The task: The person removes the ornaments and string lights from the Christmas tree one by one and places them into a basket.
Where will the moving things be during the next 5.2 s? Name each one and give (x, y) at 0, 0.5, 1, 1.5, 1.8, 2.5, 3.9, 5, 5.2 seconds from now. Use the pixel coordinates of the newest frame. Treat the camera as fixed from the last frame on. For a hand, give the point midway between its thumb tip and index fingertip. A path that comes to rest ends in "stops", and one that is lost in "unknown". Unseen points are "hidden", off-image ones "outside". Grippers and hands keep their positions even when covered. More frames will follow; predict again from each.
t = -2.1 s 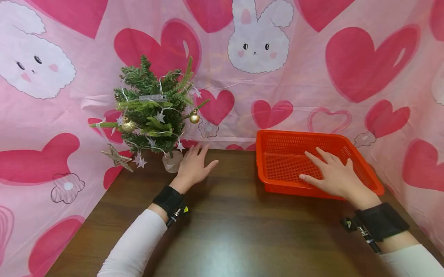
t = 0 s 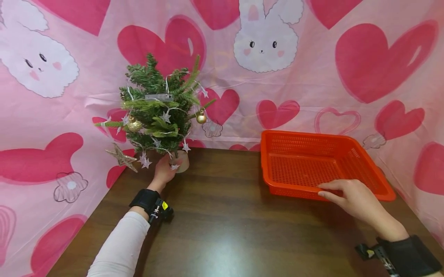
small Christmas tree: (162, 115) (163, 115) (165, 115) (167, 115) (167, 115) (176, 116) (195, 119) stops
orange plastic basket: (319, 165) (313, 166) (305, 167) (294, 164) (282, 161) stops
left hand: (176, 161) (175, 160) (174, 159) (174, 158) (174, 158) (180, 159) (197, 164) (198, 169) (198, 169)
right hand: (321, 193) (317, 194) (312, 195) (303, 192) (296, 189) (296, 189) (295, 188) (253, 147) (246, 138)

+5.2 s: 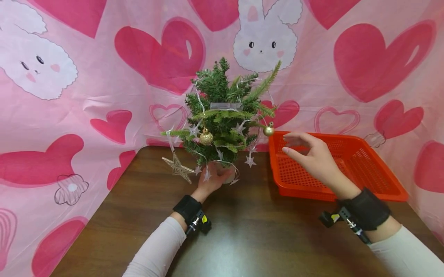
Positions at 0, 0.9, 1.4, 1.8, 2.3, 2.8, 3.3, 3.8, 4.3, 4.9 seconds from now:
shiny gold ball ornament: (268, 131) (269, 130) (270, 129) (271, 126) (276, 120) (278, 116) (279, 113) (279, 112) (281, 109) (288, 110)
right hand: (285, 143) (269, 128) (271, 126) (273, 123) (278, 117) (280, 112) (284, 109) (282, 107) (286, 102) (292, 104)

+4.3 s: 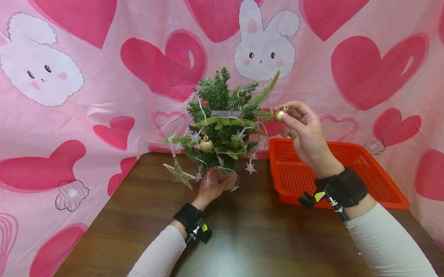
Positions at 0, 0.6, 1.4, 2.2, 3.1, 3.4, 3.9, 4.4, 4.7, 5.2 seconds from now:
shiny gold ball ornament: (280, 116) (287, 118) (306, 132) (309, 151) (301, 164) (298, 169) (295, 172) (289, 177) (287, 181) (288, 186)
right hand: (285, 109) (291, 112) (311, 127) (313, 148) (303, 163) (300, 169) (295, 174) (289, 180) (288, 184) (288, 190)

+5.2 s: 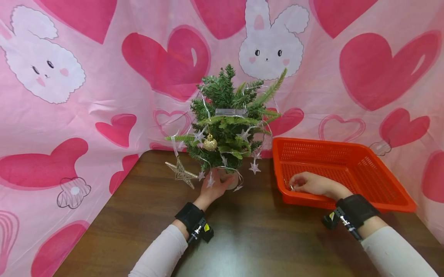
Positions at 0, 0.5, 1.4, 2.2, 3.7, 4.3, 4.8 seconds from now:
right hand: (292, 191) (293, 196) (295, 198) (280, 171) (231, 151) (220, 145) (215, 143)

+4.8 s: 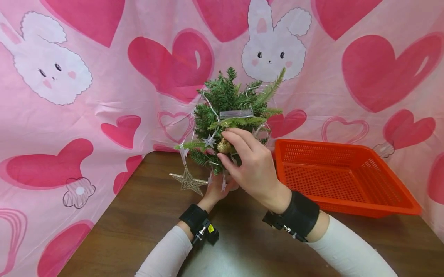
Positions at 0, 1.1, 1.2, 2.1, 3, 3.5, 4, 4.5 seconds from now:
textured gold ball ornament: (224, 147) (226, 142) (226, 142) (225, 138) (234, 146) (251, 152) (272, 152) (293, 156)
right hand: (220, 145) (222, 140) (221, 139) (219, 138) (229, 147) (245, 153) (267, 154) (291, 156)

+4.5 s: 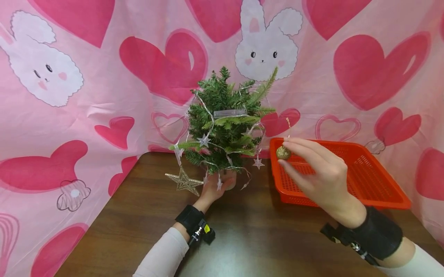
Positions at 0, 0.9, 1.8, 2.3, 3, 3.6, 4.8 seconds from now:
textured gold ball ornament: (283, 153) (294, 158) (306, 163) (311, 166) (318, 169) (320, 175) (315, 186)
right hand: (283, 154) (297, 159) (307, 162) (313, 166) (321, 171) (321, 176) (314, 187)

